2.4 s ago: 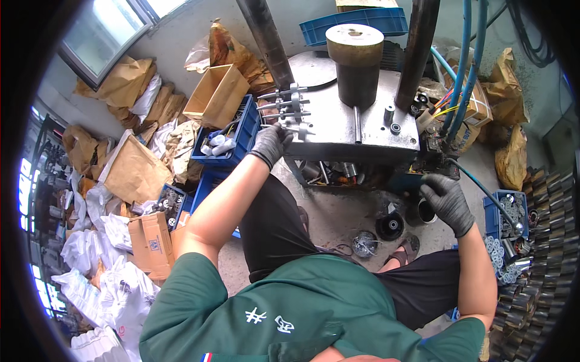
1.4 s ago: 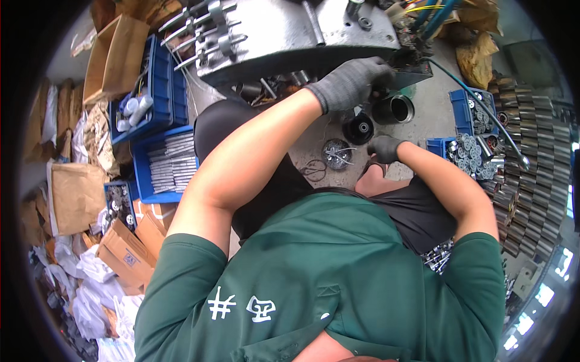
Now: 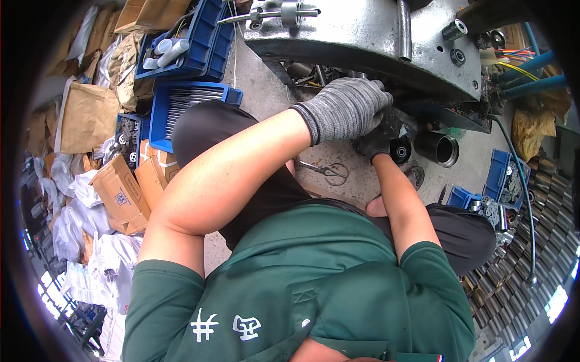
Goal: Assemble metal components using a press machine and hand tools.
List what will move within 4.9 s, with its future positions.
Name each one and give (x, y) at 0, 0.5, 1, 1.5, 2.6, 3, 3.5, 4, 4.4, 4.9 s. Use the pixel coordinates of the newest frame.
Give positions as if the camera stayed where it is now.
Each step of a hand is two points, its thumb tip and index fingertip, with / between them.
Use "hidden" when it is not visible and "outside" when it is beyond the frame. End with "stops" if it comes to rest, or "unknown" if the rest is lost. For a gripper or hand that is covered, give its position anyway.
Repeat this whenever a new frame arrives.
metal snap-ring pliers: hidden hidden (377, 149) (404, 147) (459, 79) (470, 82) (508, 92) (441, 56) (436, 56) (403, 59)
small bunch of black snap rings: hidden hidden hidden hidden (402, 43) (397, 39) (391, 33) (364, 25) (375, 27) hidden
left hand: (380, 115)/(379, 107) (374, 116)/(375, 108) (365, 111)/(367, 105) (398, 103)/(394, 109) (418, 21)/(429, 29) (453, 39)/(445, 40) (413, 18)/(411, 20) (386, 7)/(378, 8) (402, 19)/(395, 18) outside
right hand: (357, 138)/(361, 128) (364, 138)/(369, 128) (370, 137)/(376, 123) (394, 127)/(398, 119) (447, 34)/(452, 14) (460, 44)/(465, 21) (526, 76)/(503, 50) (437, 94)/(444, 44) (432, 96)/(438, 46) (387, 84)/(381, 56)

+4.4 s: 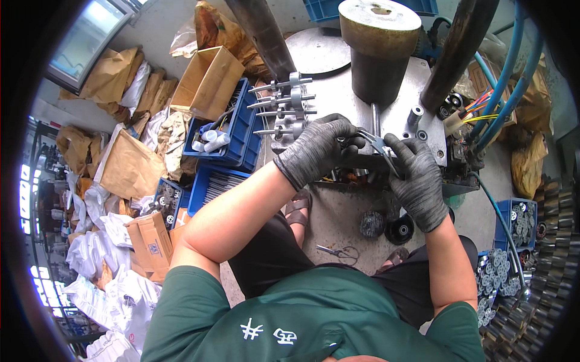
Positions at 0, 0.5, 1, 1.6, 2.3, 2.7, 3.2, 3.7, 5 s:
metal snap-ring pliers: (382, 148) (367, 155) (337, 155) (333, 151) (352, 147) (382, 135) (384, 136) (408, 131) (385, 140)
small bunch of black snap rings: (342, 140) hidden hidden (289, 97) (308, 104) (320, 109) (333, 118) hidden hidden
left hand: (356, 130)/(355, 129) (327, 112)/(332, 100) (285, 85)/(292, 77) (294, 80)/(302, 80) (307, 84)/(311, 84) (325, 94)/(330, 96) (340, 104)/(342, 106) (372, 142)/(373, 142) (353, 109)/(354, 110)
right hand: (394, 176)/(388, 138) (362, 175)/(358, 155) (331, 172)/(328, 163) (332, 171)/(330, 168) (346, 162)/(341, 150) (373, 169)/(387, 129) (377, 168)/(390, 128) (388, 154)/(394, 134) (395, 170)/(396, 130)

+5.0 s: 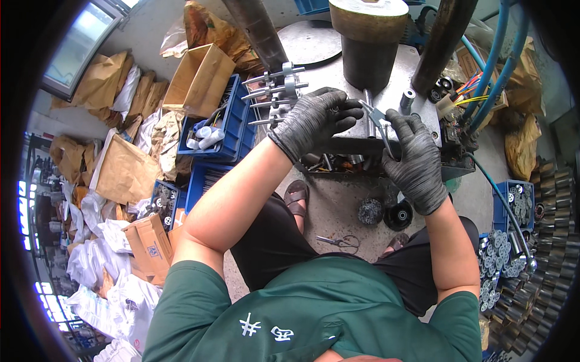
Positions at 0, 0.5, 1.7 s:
metal snap-ring pliers: (380, 122) (373, 123) (333, 103)
left hand: (346, 94)/(347, 95) (346, 98)/(346, 98) (267, 68)/(270, 66)
right hand: (391, 151)/(389, 111) (389, 153)/(383, 113) (333, 121)/(329, 103)

